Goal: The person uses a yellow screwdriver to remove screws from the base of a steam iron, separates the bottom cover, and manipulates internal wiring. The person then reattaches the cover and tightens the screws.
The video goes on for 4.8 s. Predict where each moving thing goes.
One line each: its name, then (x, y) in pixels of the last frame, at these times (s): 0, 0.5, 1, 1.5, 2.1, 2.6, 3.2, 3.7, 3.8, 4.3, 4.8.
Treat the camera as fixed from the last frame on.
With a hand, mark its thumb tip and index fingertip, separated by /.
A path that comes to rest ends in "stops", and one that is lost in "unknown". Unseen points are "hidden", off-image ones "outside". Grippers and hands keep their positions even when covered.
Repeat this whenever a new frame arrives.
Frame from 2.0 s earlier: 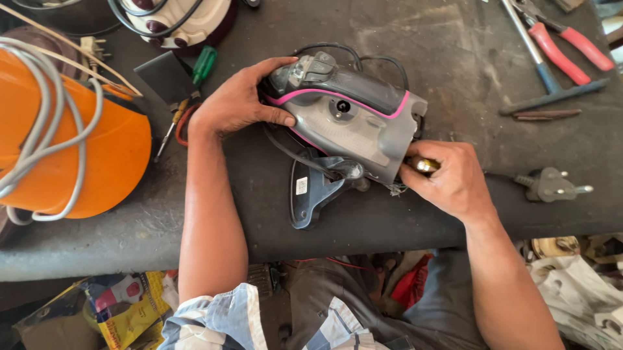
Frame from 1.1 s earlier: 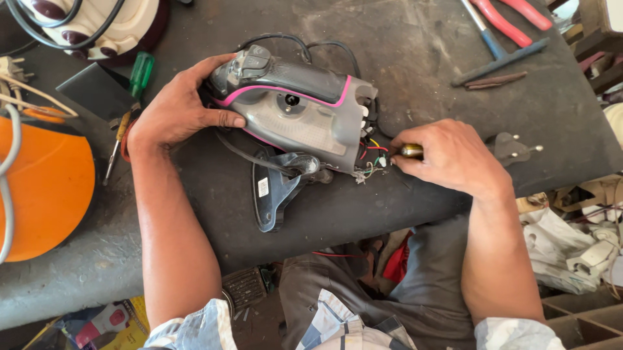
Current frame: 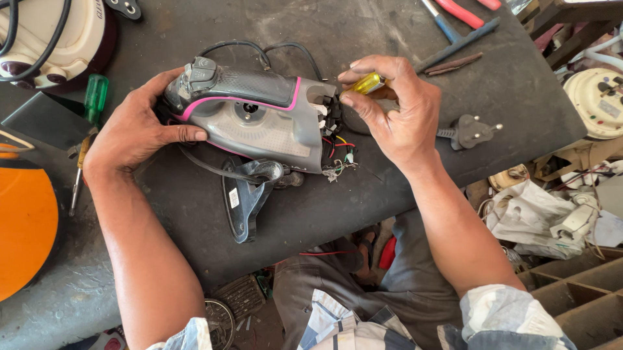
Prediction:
yellow-handled screwdriver: (363, 87) (357, 85) (345, 79) (343, 76) (344, 77) (347, 75) (347, 74) (346, 78) (345, 75) (346, 78) (350, 79)
right hand: (340, 94)/(359, 66) (332, 92)/(348, 57) (328, 91)/(330, 52) (325, 89)/(322, 51) (325, 80)/(326, 44) (329, 82)/(333, 46) (334, 82)/(328, 42) (338, 83)/(326, 45) (329, 87)/(325, 49) (327, 86)/(332, 46) (327, 86)/(335, 52)

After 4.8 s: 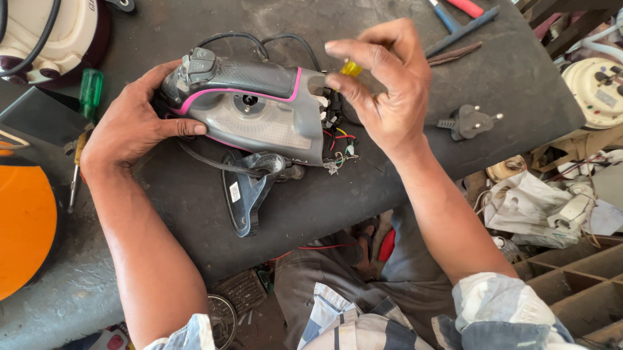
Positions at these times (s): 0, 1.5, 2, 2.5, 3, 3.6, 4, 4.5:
yellow-handled screwdriver: (349, 71) (346, 72) (353, 75) (356, 72) (357, 74) (356, 81) (351, 105) (352, 103)
right hand: (327, 78)/(334, 43) (335, 83)/(336, 37) (336, 85)/(344, 42) (343, 86)/(350, 40) (346, 93)/(354, 43) (357, 92)/(354, 56) (348, 104)/(348, 96) (331, 99)/(338, 94)

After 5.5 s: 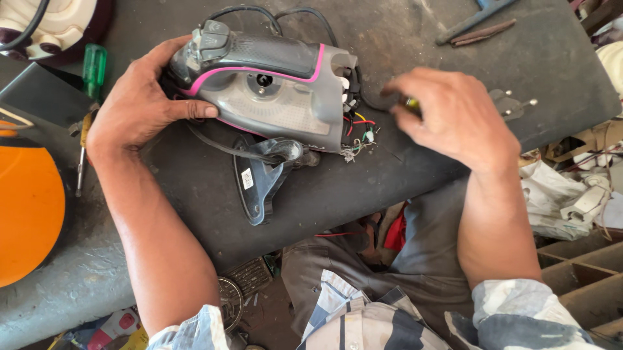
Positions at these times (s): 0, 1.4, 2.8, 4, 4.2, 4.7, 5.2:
yellow-handled screwdriver: (410, 103) (300, 40) (302, 42) (303, 50) (303, 32) (300, 53) (319, 56)
grey and pink steam iron: (265, 90) (302, 81) (300, 82) (306, 78) (305, 77) (307, 76) (309, 73)
left hand: (219, 121)/(200, 39) (255, 111)/(230, 28) (254, 110)/(230, 27) (260, 107)/(233, 25) stops
right hand: (395, 111)/(390, 93) (294, 65)/(280, 13) (292, 58)/(274, 26) (303, 21)/(284, 30) (298, 14)/(274, 21) outside outside

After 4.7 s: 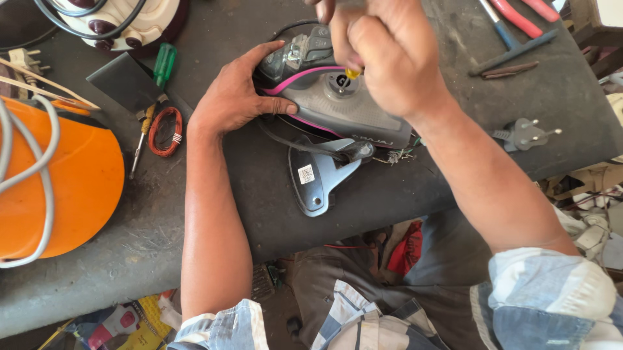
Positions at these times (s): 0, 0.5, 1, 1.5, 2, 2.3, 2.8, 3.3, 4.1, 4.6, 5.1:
yellow-handled screwdriver: (354, 68) (370, 73) (359, 43) (360, 72) (370, 49) (346, 71) (352, 51) (346, 80) stops
right hand: (358, 23)/(321, 11) (382, 25)/(363, 21) (350, 20)/(316, 26) (370, 26)/(335, 26) (355, 9)/(322, 18) (326, 10)/(326, 37) (341, 75)/(357, 40) (353, 70)/(377, 47) (344, 81)/(346, 61) (352, 63)/(353, 55) (353, 77)/(376, 44)

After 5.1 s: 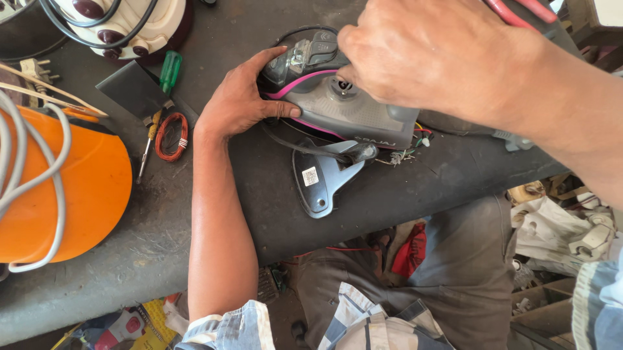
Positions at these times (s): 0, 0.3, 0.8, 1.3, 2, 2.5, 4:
right hand: (355, 79)/(377, 47) (364, 63)/(360, 54) (361, 64)/(353, 60) (359, 72)/(350, 63) (352, 83)/(365, 51) (347, 71)/(366, 40) (327, 67)/(330, 37)

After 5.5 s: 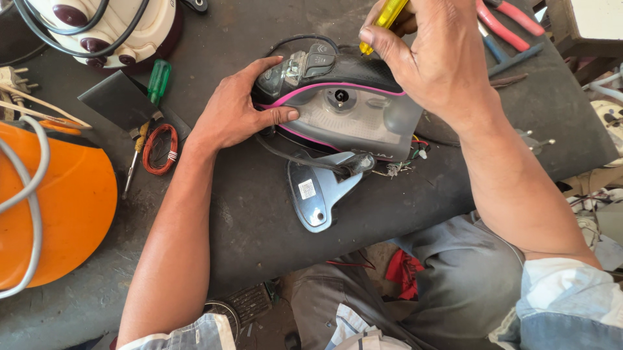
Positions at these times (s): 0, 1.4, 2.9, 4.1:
yellow-handled screwdriver: (382, 23) (373, 28) (372, 41) hidden
right hand: (368, 33)/(385, 17) (363, 41)/(368, 27) (370, 52)/(358, 47) unknown

